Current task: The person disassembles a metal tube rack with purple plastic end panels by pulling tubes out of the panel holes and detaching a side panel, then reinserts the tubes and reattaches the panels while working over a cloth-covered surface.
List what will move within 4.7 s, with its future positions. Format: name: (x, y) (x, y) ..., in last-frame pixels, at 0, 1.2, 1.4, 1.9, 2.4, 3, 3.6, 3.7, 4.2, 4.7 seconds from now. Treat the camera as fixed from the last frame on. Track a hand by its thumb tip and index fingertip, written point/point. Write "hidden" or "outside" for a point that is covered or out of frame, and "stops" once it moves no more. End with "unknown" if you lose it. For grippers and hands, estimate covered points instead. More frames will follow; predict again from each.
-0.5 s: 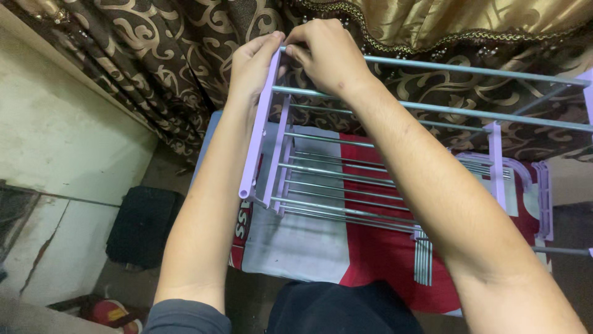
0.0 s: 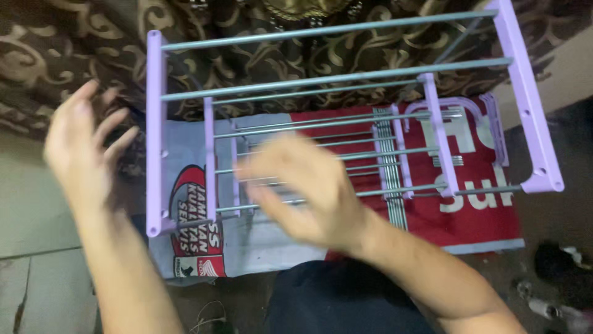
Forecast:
long gray metal tube: hidden (425, 181) (485, 134) (352, 173) (324, 151) (321, 150) (321, 146) (316, 138) (319, 131) (347, 132)
left hand: (81, 111)/(94, 96) (340, 237)/(339, 234) (373, 246)/(373, 240) (481, 232)/(526, 217) (375, 150)/(412, 123) (380, 148)/(404, 125) (377, 145)/(405, 121) (375, 140)/(401, 119) (370, 134)/(394, 115) (373, 147)/(388, 105)
right hand: (269, 199)/(264, 182) (424, 206)/(423, 204) (467, 211)/(463, 208) (537, 205)/(542, 177) (545, 106)/(531, 88) (525, 115)/(512, 98) (523, 114)/(513, 98) (524, 113)/(516, 97) (522, 114)/(512, 101) (531, 120)/(528, 100)

